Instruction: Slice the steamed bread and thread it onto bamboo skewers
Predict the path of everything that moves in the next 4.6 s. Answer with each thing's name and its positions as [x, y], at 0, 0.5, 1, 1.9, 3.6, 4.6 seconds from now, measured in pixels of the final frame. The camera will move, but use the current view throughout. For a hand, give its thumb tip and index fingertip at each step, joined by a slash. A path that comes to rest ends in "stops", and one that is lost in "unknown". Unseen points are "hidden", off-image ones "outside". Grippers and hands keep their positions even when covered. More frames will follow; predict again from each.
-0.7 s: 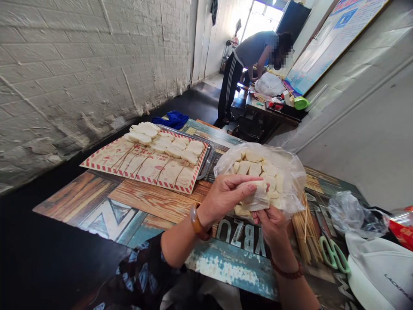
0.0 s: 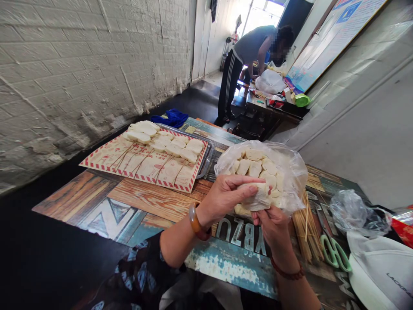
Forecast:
bamboo skewer loaded with bread slices: [257, 195] [257, 193] [257, 192] [240, 181] [162, 133] [149, 126]
left hand: [260, 189]/[267, 185] [268, 208]/[265, 162] [261, 188]/[261, 185] [249, 175]/[244, 170] unknown
right hand: [255, 207]/[252, 217] [255, 208]/[253, 217] [253, 210]/[251, 218] [246, 210]/[243, 216] [139, 147]/[154, 157] [221, 157]/[220, 154]

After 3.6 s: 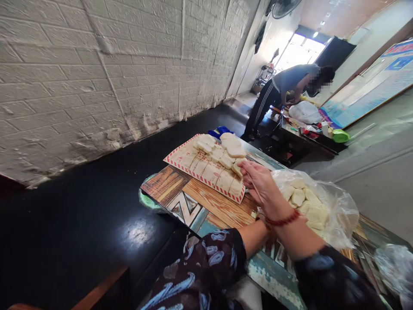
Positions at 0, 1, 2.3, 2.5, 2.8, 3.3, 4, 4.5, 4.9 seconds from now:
bamboo skewer loaded with bread slices: [233, 146] [212, 137] stops
bamboo skewer: hidden hidden [351, 242] [397, 258] [348, 226] [337, 207] [331, 214] [307, 221] [303, 215]
steamed bread slice: hidden hidden hidden hidden hidden [282, 187] [299, 190] [297, 190] [294, 187]
right hand: [238, 158]/[237, 166] [301, 180]/[294, 176] [351, 246]/[351, 242] [388, 254]/[378, 247] [355, 243]/[344, 233] [335, 225]/[327, 223] [333, 230]/[321, 222] [317, 236]/[304, 230] [311, 238]/[297, 223]

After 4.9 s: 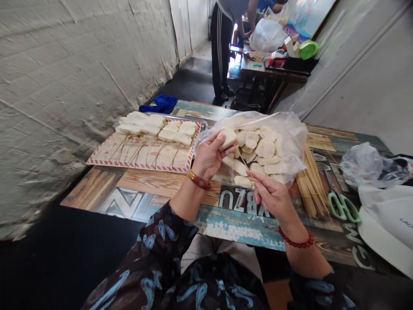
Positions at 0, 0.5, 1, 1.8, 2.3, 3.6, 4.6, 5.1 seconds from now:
bamboo skewer: [245, 164] [245, 168] [244, 168] [244, 165] [245, 168] [255, 173] [259, 173] [270, 164]
steamed bread slice: [227, 139] [229, 141] [228, 140] [234, 142] [239, 145] [252, 158] [259, 162] [270, 152]
left hand: [226, 136]/[225, 132] [229, 136]/[228, 133] [228, 136]/[228, 133] [239, 140]/[237, 134] [237, 139]/[239, 138] [252, 155]/[256, 149] [252, 153]/[256, 142] [230, 146]/[233, 145]
right hand: [253, 185]/[243, 174] [252, 186]/[242, 174] [251, 185]/[242, 175] [249, 184]/[240, 175] [250, 181]/[241, 179] [256, 183]/[247, 178] [258, 179]/[251, 177] [271, 170]/[262, 167]

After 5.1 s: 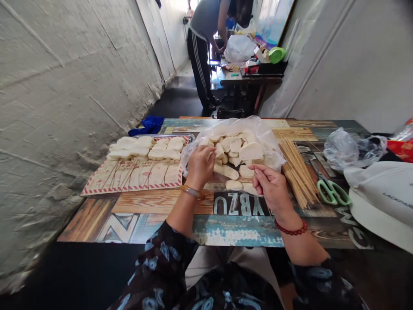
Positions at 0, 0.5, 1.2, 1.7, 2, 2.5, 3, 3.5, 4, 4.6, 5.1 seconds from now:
bamboo skewer: [253, 164] [260, 161] [260, 161] [241, 177] [239, 175] stops
steamed bread slice: [251, 153] [257, 149] [258, 149] [235, 168] stops
steamed bread slice: hidden hidden [227, 151] [215, 148] [217, 149] [218, 149] [217, 148] [218, 148] [222, 151] [219, 153] [222, 154]
left hand: [216, 154]/[219, 152] [232, 145]/[229, 142] [232, 153]/[227, 146] [214, 146]/[216, 145] [215, 145]/[220, 147] [217, 147]/[221, 147] [218, 147]/[220, 146] [220, 150]/[222, 146] [225, 153]/[224, 146] [214, 147]/[218, 145] [218, 150]/[221, 149]
right hand: [254, 170]/[247, 168] [261, 165]/[253, 164] [261, 167]/[251, 165] [244, 183]/[237, 183] [243, 182]/[235, 181] stops

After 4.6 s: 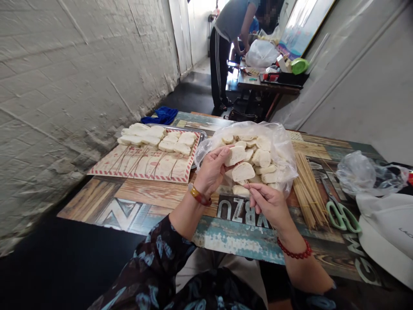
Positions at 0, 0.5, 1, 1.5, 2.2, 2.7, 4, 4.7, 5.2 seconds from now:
steamed bread slice: [243, 172] [244, 173] [244, 173] [244, 173] [248, 175] [252, 178] [246, 176] stops
steamed bread slice: [235, 155] [238, 157] [236, 155] [236, 156] [242, 161] [247, 164] [242, 162] stops
left hand: [233, 148]/[235, 147] [236, 152]/[236, 151] [237, 154]/[237, 149] [233, 149]/[236, 148] [241, 158]/[243, 154] [245, 162]/[247, 158] [241, 156]/[244, 154] [239, 155]/[242, 153] [242, 157]/[245, 158]

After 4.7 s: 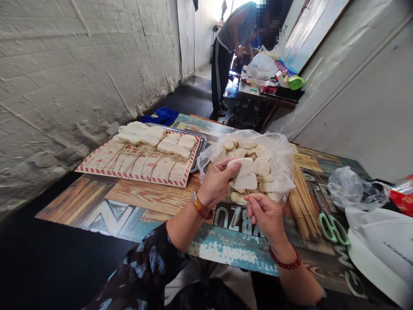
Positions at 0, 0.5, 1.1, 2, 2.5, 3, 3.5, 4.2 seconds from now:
bamboo skewer: [247, 192] [248, 194] [250, 194] [250, 195] [256, 194] [277, 188] [286, 186] [275, 189]
steamed bread slice: [245, 182] [246, 184] [249, 184] [248, 184] [255, 184] [278, 178] [286, 176] [273, 179]
steamed bread slice: [242, 167] [244, 169] [246, 170] [248, 170] [252, 170] [278, 163] [286, 161] [272, 164]
small steamed bread slice: [238, 197] [238, 197] [238, 197] [238, 197] [238, 197] [238, 197] [242, 185] [247, 165]
left hand: [245, 164]/[245, 161] [247, 166]/[248, 167] [250, 167]/[248, 168] [249, 165]/[247, 165] [248, 162]/[251, 162] [242, 183]/[247, 180] [261, 206]/[260, 205] [245, 164]/[246, 159]
right hand: [248, 198]/[243, 201] [248, 197]/[243, 200] [250, 197]/[243, 200] [251, 196]/[246, 199] [257, 193]/[251, 198] [278, 186]/[270, 189] [287, 184]/[275, 186] [274, 189]/[266, 191]

